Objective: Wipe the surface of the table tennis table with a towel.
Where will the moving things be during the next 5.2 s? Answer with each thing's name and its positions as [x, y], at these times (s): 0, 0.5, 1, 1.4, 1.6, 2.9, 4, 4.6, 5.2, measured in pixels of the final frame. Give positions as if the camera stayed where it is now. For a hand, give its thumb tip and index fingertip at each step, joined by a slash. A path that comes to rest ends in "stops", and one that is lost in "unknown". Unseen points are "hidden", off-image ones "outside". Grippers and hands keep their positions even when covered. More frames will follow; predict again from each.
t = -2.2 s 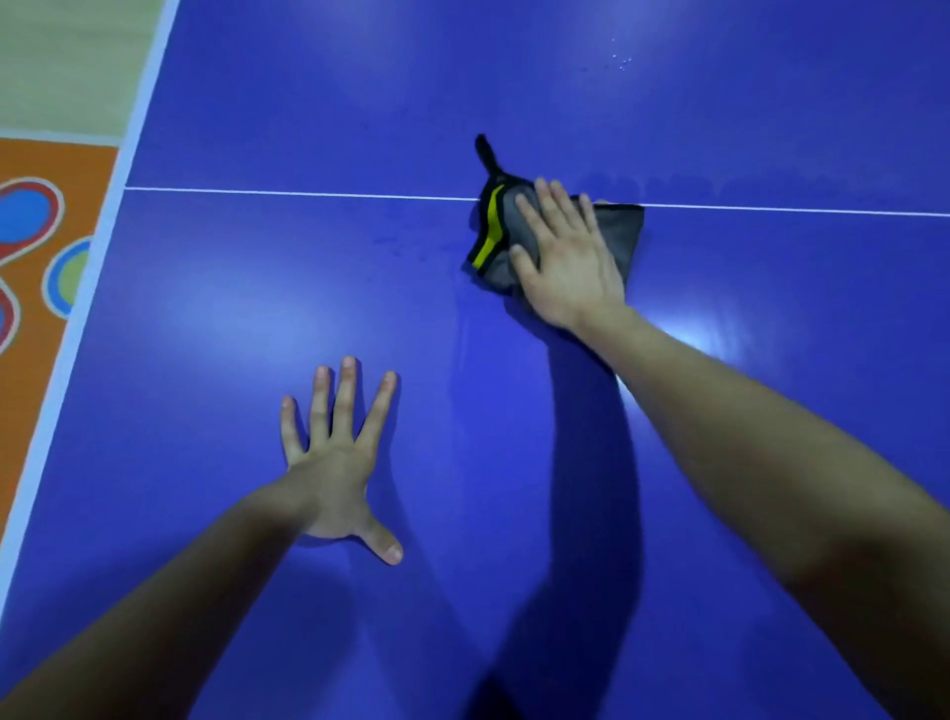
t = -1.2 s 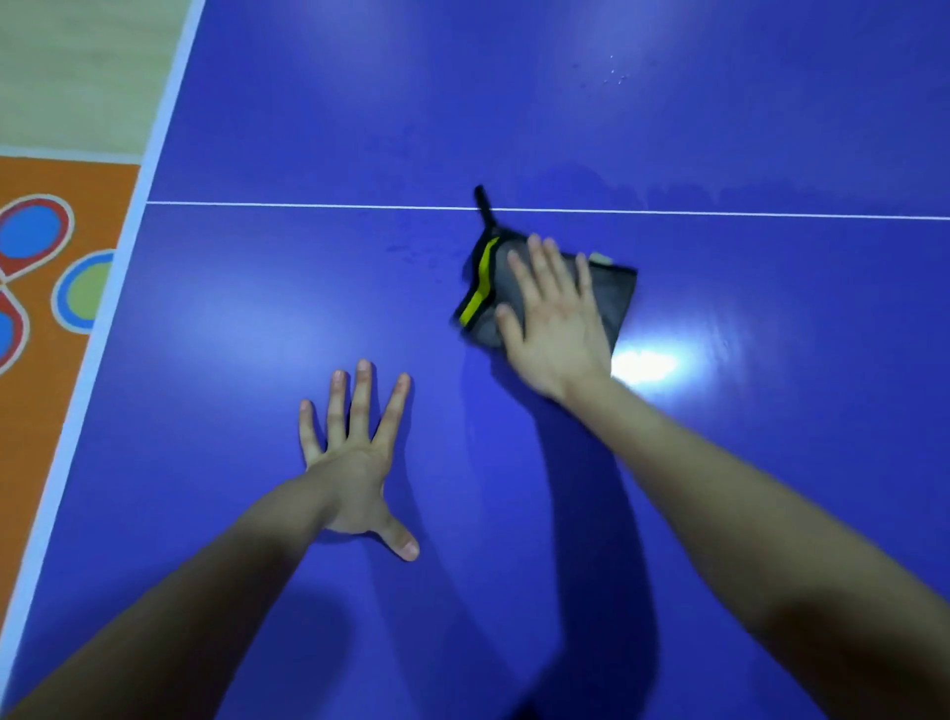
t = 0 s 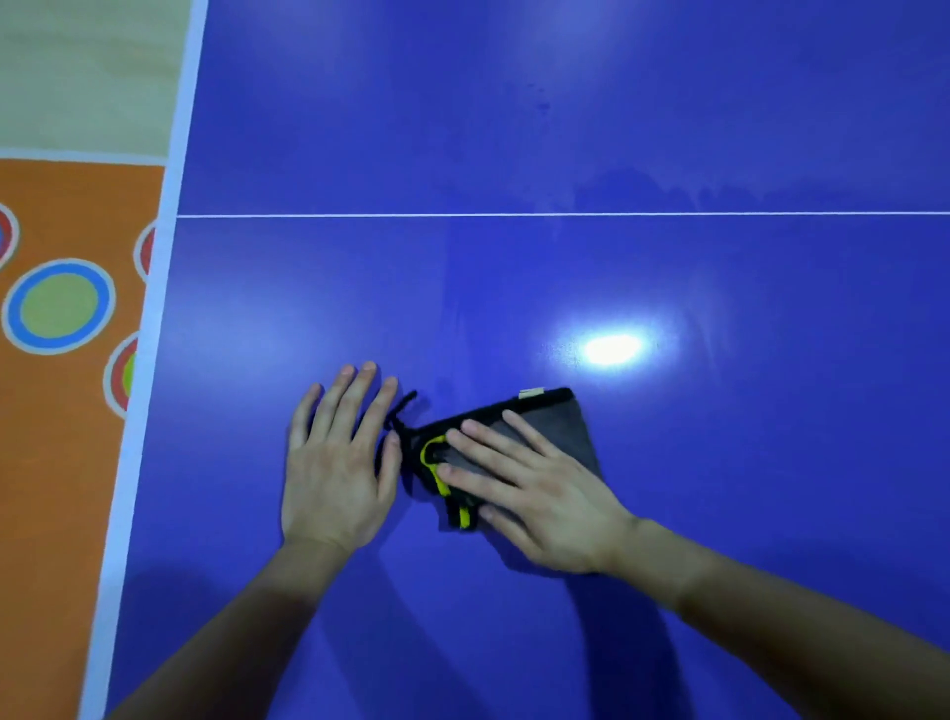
gray towel with yellow and black trim: [508, 457] [537, 332] [548, 229] [500, 601] [543, 360] outside outside outside outside
left hand: [388, 427]/[382, 378] [387, 429]/[381, 381] [384, 429]/[380, 380] [382, 426]/[382, 378] [377, 427]/[383, 379] outside outside stops
right hand: [479, 504]/[441, 461] [497, 350]/[482, 294] [508, 231]/[498, 177] [484, 654]/[434, 624] [503, 377]/[485, 322] outside/[615, 703] outside outside outside

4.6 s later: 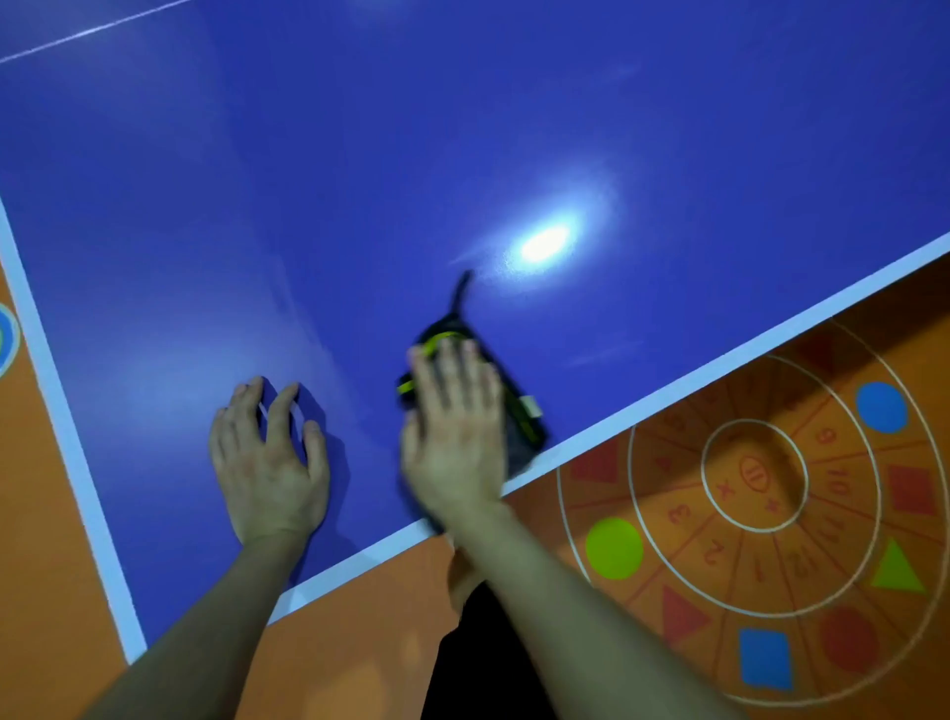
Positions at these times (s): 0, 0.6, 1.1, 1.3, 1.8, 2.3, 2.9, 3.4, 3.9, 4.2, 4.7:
gray towel with yellow and black trim: [466, 419] [560, 409] [604, 297] [438, 399] [360, 233] [285, 177] [253, 108] [251, 75] [236, 55] [173, 153] [86, 147]
left hand: [301, 418]/[284, 387] [299, 419]/[284, 389] [290, 422]/[281, 390] [282, 421]/[279, 384] [232, 400]/[180, 329] [181, 348]/[95, 224] [173, 352]/[100, 228] [173, 351]/[98, 227] [139, 277]/[37, 173] [153, 284]/[58, 173] [158, 287]/[63, 173]
right hand: [415, 408]/[428, 340] [524, 373]/[562, 319] [568, 269]/[600, 213] [391, 414]/[373, 350] [307, 233]/[305, 162] [234, 184]/[209, 125] [201, 114]/[187, 50] [203, 80]/[183, 22] [192, 61]/[170, 2] [189, 193]/[110, 174] [65, 177]/outside

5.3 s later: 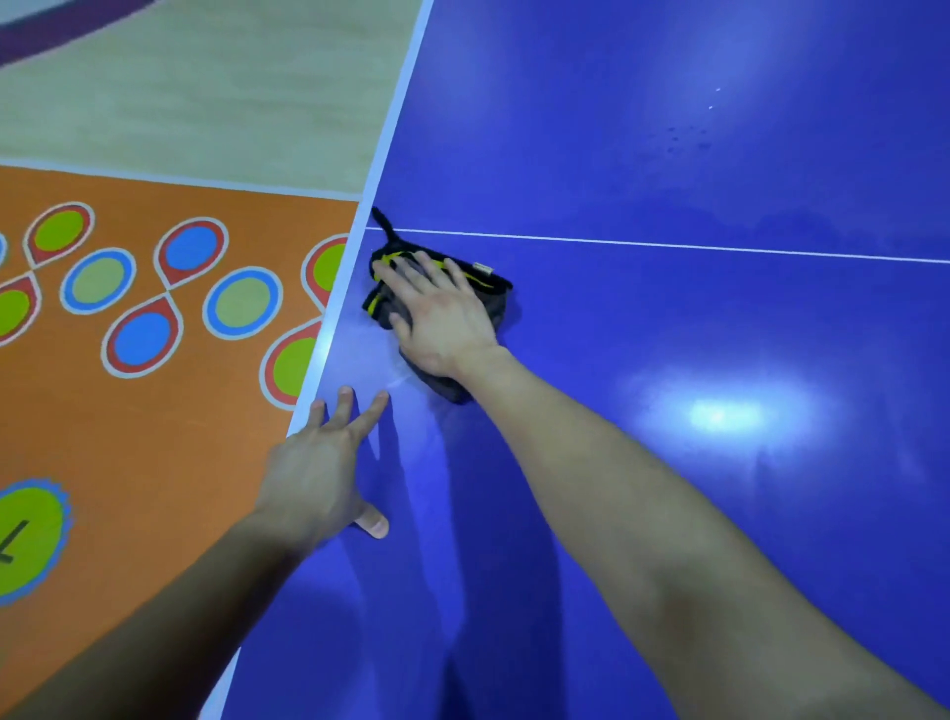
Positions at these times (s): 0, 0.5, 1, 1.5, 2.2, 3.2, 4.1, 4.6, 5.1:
gray towel with yellow and black trim: [441, 312] [499, 367] [662, 553] [366, 656] [431, 303] [405, 455] [357, 429] [332, 457] [490, 290]
left hand: [394, 529]/[389, 373] [393, 535]/[390, 380] [390, 547]/[386, 392] [225, 481]/[265, 419] [332, 249]/[399, 204] [349, 235]/[469, 184] [347, 223]/[469, 195] stops
right hand: [396, 314]/[383, 259] [452, 372]/[464, 307] [623, 495]/[707, 470] [326, 612]/[406, 586] [407, 266]/[450, 244] [441, 404]/[499, 459] [407, 383]/[415, 464] [371, 416]/[396, 469] [497, 238]/[546, 253]

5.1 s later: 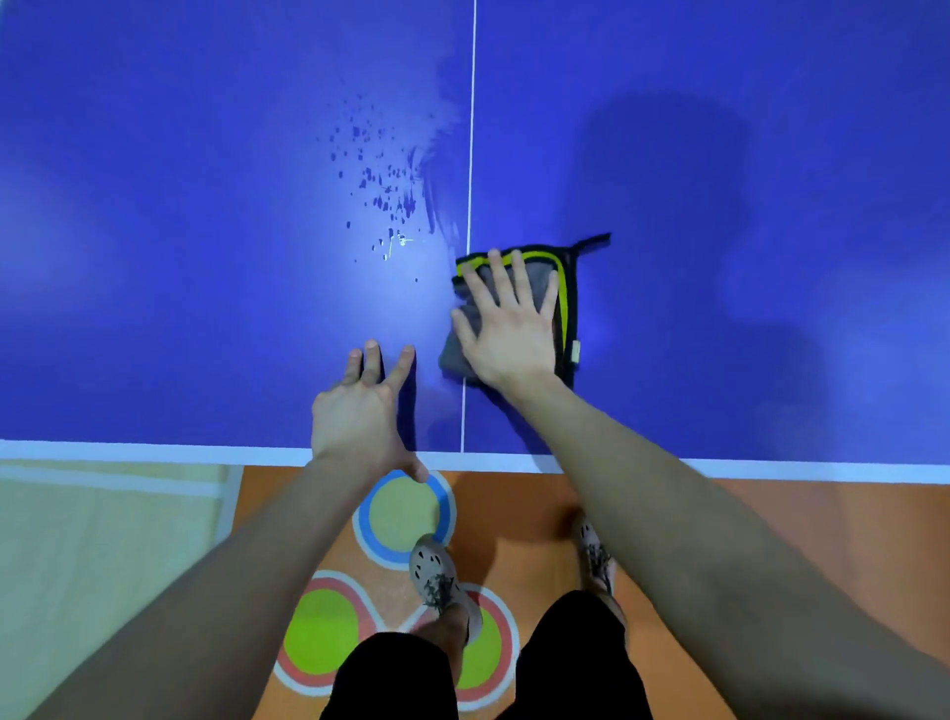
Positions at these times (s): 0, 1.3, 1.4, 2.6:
gray towel with yellow and black trim: [514, 315] [771, 297] [748, 312] [854, 424]
left hand: [438, 482]/[411, 336] [432, 485]/[410, 334] [430, 487]/[413, 336] [580, 503]/[571, 459]
right hand: [460, 309]/[473, 264] [718, 290]/[737, 255] [691, 302]/[714, 268] [803, 425]/[815, 379]

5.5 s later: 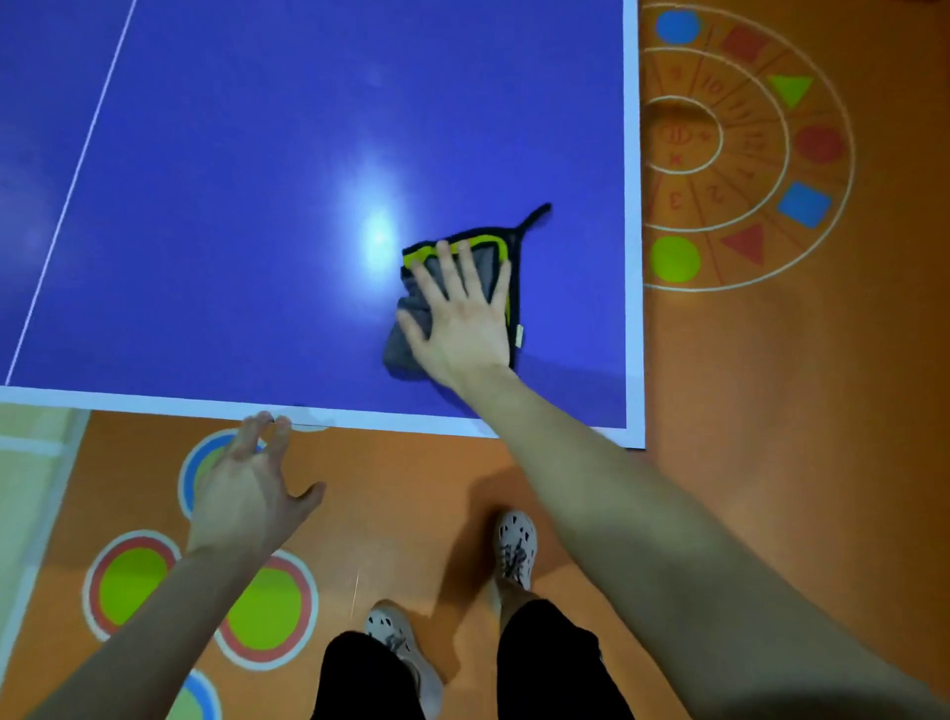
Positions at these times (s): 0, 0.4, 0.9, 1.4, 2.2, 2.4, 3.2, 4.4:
gray towel with yellow and black trim: hidden hidden hidden [192, 378] [60, 197] [73, 134] outside outside

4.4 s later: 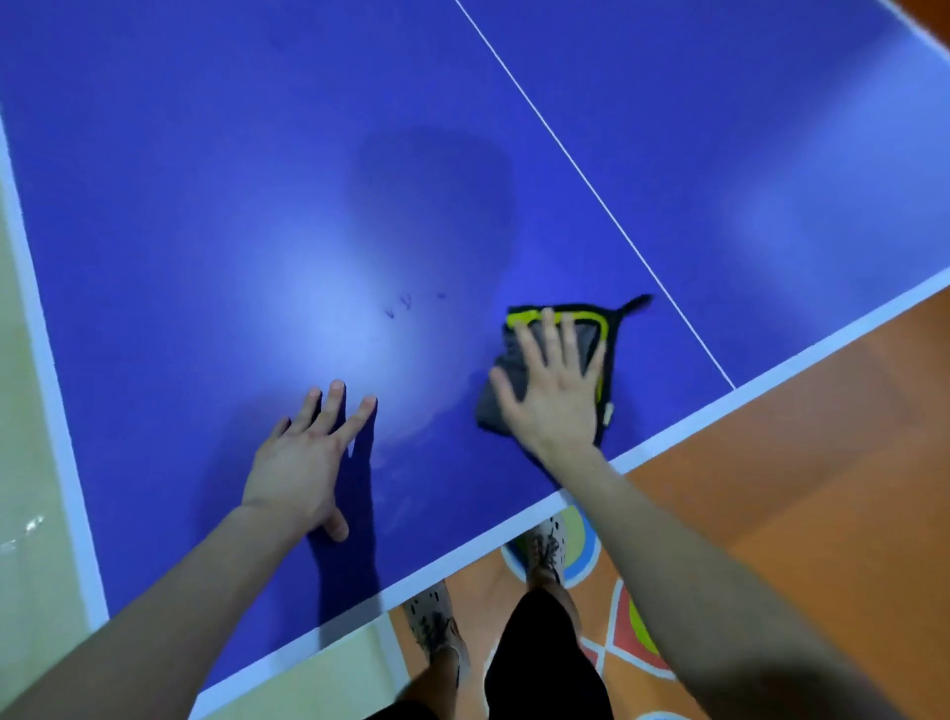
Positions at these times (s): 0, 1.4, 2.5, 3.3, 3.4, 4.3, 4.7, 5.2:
gray towel with yellow and black trim: [552, 373] [466, 408] [562, 267] [281, 604] [299, 587] [437, 372] [256, 479] [358, 401]
left hand: [357, 535]/[373, 381] [341, 543]/[368, 389] [342, 520]/[365, 386] [181, 598]/[234, 460] [176, 579]/[233, 460] [184, 380]/[287, 302] [231, 326]/[311, 286] [231, 328]/[345, 278]
right hand: [500, 366]/[526, 322] [433, 450]/[404, 400] [511, 268]/[527, 234] [219, 600]/[253, 533] [242, 583]/[275, 516] [404, 327]/[462, 323] [232, 437]/[291, 417] [349, 356]/[403, 361]

